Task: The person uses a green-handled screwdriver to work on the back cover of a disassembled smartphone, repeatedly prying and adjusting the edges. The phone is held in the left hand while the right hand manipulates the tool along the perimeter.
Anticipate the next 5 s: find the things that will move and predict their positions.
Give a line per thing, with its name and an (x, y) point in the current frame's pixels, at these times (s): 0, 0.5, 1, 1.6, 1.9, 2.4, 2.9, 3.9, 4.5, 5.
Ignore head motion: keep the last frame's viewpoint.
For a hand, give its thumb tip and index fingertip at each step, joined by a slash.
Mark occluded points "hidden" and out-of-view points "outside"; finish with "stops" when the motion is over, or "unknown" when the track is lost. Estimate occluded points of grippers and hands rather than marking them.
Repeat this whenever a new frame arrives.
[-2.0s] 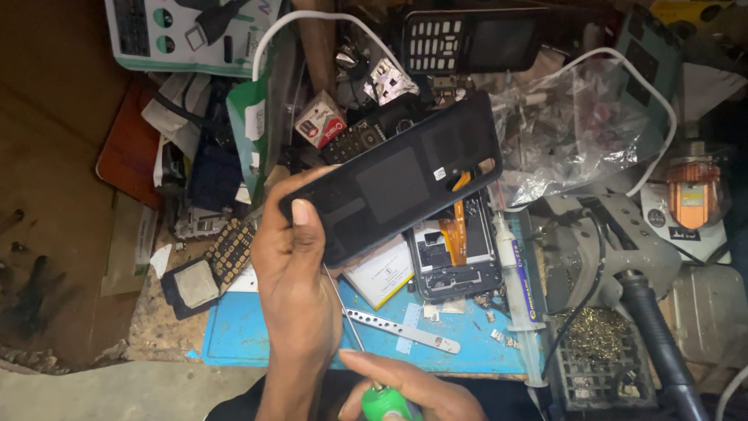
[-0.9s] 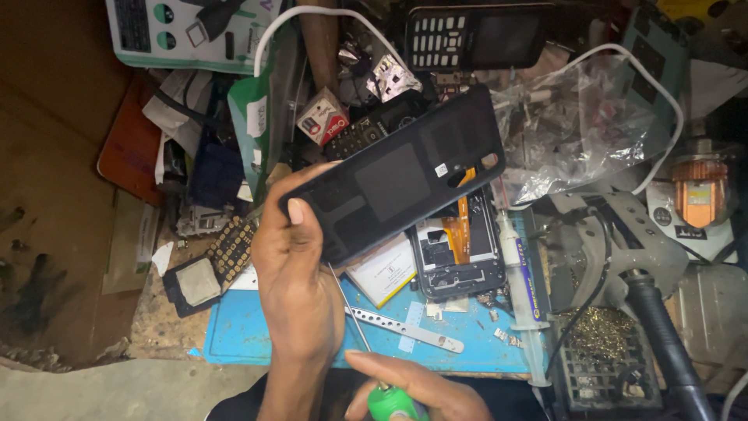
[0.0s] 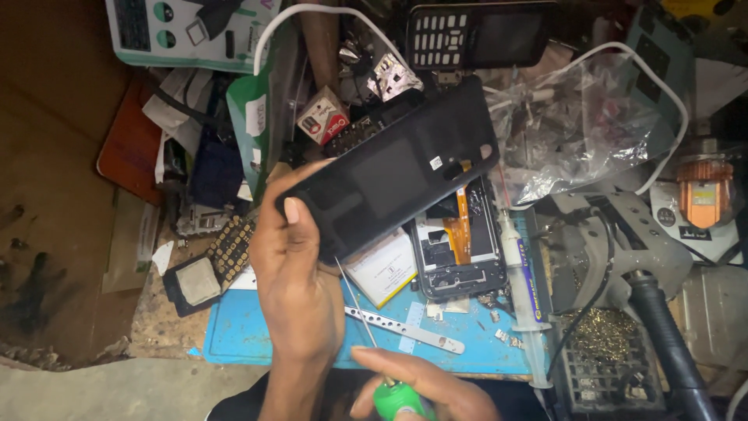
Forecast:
green-handled screwdriver: (393, 391) (426, 378) (406, 395) (418, 385) (410, 391) (413, 389) (406, 393) (402, 396) (427, 379) (425, 374)
right hand: (395, 410)/(367, 356) (434, 398)/(407, 345) (406, 410)/(378, 361) (421, 404)/(399, 355) (412, 406)/(384, 360) (416, 407)/(393, 358) (405, 409)/(381, 360) (404, 414)/(377, 367) (429, 395)/(404, 346) (438, 403)/(400, 340)

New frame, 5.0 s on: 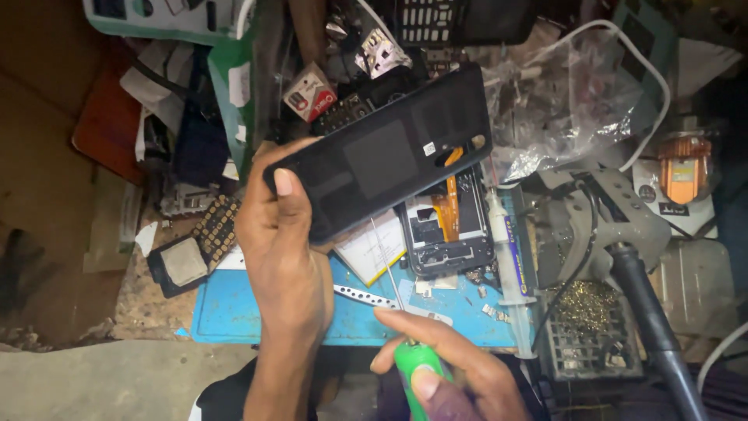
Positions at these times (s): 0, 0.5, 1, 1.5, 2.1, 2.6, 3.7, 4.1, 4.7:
black smartphone back cover: (379, 157) (364, 159) (365, 159) (367, 160) (367, 161) stops
green-handled screwdriver: (414, 352) (419, 346) (407, 352) (405, 355) (405, 360) (405, 363) (417, 359) (430, 350) (439, 346)
left hand: (282, 175)/(316, 150) (274, 174)/(301, 155) (271, 174)/(305, 168) (273, 175)/(307, 169) (271, 175)/(308, 168) (269, 171)/(303, 166) stops
right hand: (427, 380)/(389, 321) (431, 374)/(418, 289) (416, 379)/(396, 300) (418, 381)/(381, 316) (416, 377)/(376, 341) (409, 382)/(376, 340) (420, 377)/(397, 335) (431, 371)/(409, 325) (446, 364)/(418, 324)

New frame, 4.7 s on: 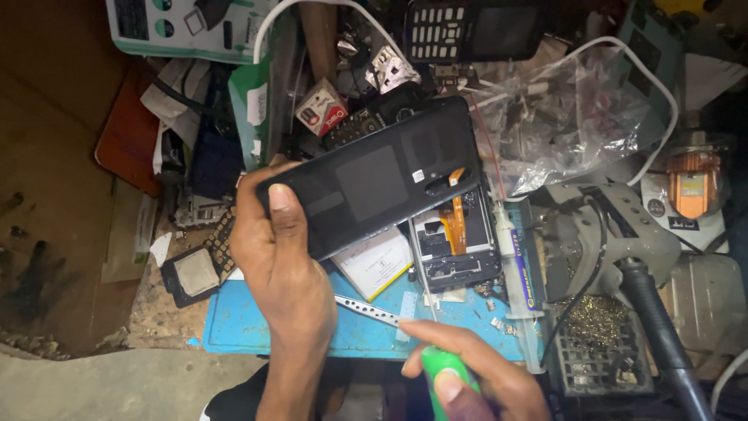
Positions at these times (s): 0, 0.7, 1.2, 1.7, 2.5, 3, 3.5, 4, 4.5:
black smartphone back cover: (369, 180) (370, 180) (370, 180) (371, 181) (372, 182) (369, 179) (377, 187) (390, 194) (429, 233)
green-handled screwdriver: (441, 357) (429, 365) (444, 355) (426, 367) (420, 367) (423, 365) (420, 364) (422, 367) (416, 388)
left hand: (279, 187)/(307, 174) (277, 187)/(306, 177) (278, 188)/(306, 176) (279, 188)/(307, 176) (281, 185)/(312, 177) (276, 186)/(307, 174) (289, 183)/(290, 145) (381, 212)/(376, 203) (370, 212)/(367, 233)
right hand: (448, 376)/(420, 334) (437, 387)/(402, 341) (451, 375)/(420, 330) (434, 389)/(399, 347) (426, 387)/(400, 346) (432, 383)/(398, 341) (412, 401)/(397, 337) (412, 409)/(403, 340) (403, 419)/(391, 362)

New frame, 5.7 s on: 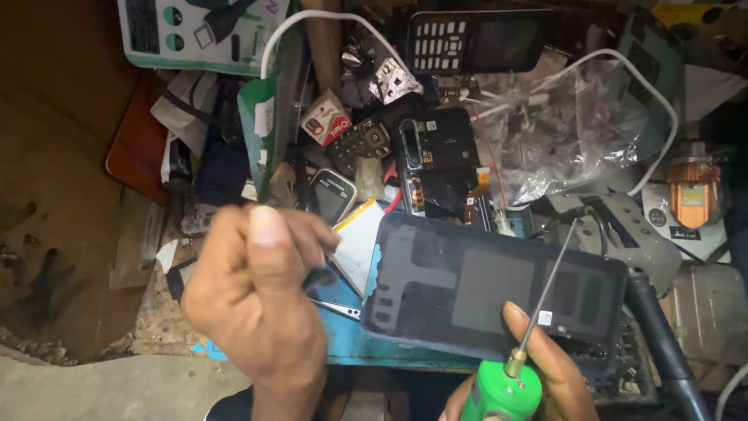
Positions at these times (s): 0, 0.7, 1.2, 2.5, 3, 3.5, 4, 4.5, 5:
black smartphone back cover: (493, 294) (504, 299) (410, 210) (418, 181) (399, 173) (382, 175) (376, 176) stops
green-handled screwdriver: (511, 374) (523, 384) (498, 356) (451, 351) (453, 346) (439, 358) (435, 364) (442, 362) (434, 367)
left hand: (277, 204)/(301, 231) (377, 191)/(275, 134) (342, 196)/(361, 173) (354, 207)/(383, 190) (333, 206)/(409, 181) (323, 205)/(390, 175) (319, 210)/(386, 180) (317, 212)/(396, 192) (320, 213)/(399, 191)
right hand: (520, 330)/(463, 307) (532, 323)/(467, 324) (483, 406)/(507, 303) (456, 385)/(447, 302) (465, 376)/(456, 295) (454, 384)/(420, 324) (449, 389)/(411, 339) (450, 382)/(412, 333) (445, 389)/(409, 339)

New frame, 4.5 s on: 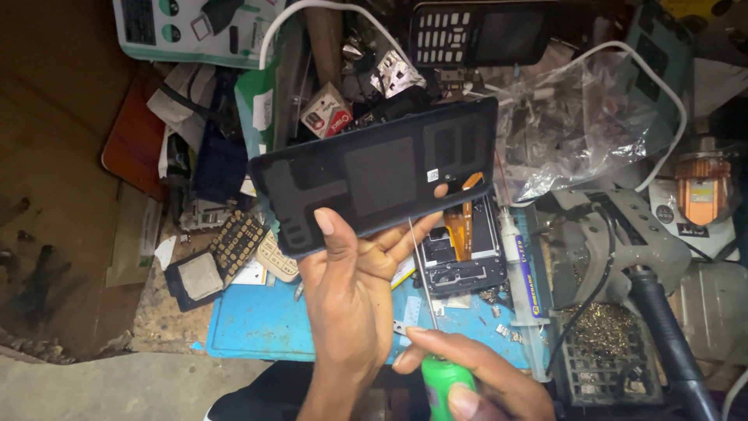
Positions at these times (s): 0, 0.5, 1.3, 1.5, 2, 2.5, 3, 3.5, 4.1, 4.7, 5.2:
green-handled screwdriver: (444, 366) (436, 372) (431, 374) (436, 372) (429, 377) (433, 377) stops
left hand: (317, 213)/(398, 192) (320, 214)/(402, 191) (321, 218)/(382, 178) (323, 219)/(389, 181) (325, 218)/(382, 174) (324, 221)/(367, 173) (325, 223)/(370, 177) (326, 223)/(363, 174) (320, 220)/(372, 174) (319, 218)/(385, 180) (320, 219)/(393, 182)
right hand: (453, 388)/(414, 336) (448, 395)/(410, 342) (445, 397)/(409, 345) (452, 393)/(413, 341) (444, 399)/(406, 348) (445, 395)/(409, 358) (446, 394)/(411, 372) (445, 392)/(410, 365) stops

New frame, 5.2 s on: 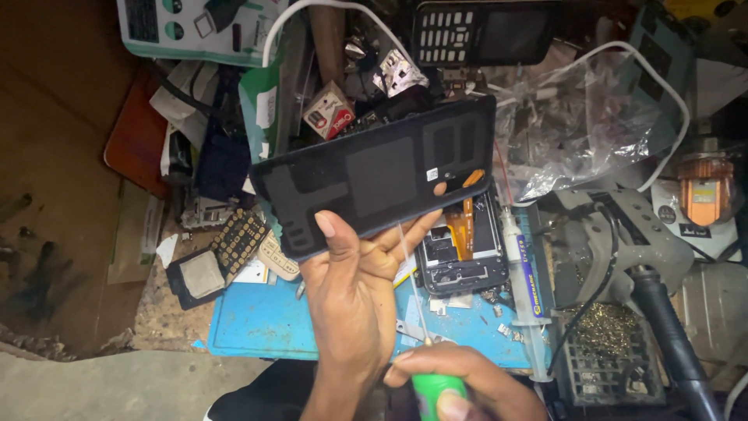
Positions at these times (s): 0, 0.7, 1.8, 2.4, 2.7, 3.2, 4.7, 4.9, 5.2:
green-handled screwdriver: (436, 379) (430, 382) (432, 378) (432, 379) (430, 380) (433, 379) (439, 381) (452, 368) (473, 352)
left hand: (321, 217)/(393, 180) (319, 219)/(386, 178) (318, 220)/(373, 173) (319, 218)/(385, 177) (320, 218)/(383, 175) (318, 219)/(379, 175) (319, 216)/(388, 179) (318, 220)/(370, 172) (314, 217)/(379, 175)
right hand: (443, 395)/(407, 363) (444, 403)/(409, 368) (442, 396)/(407, 363) (434, 402)/(399, 366) (438, 404)/(401, 367) (441, 399)/(404, 363) (463, 399)/(411, 367) (486, 391)/(429, 358) (496, 369)/(455, 335)

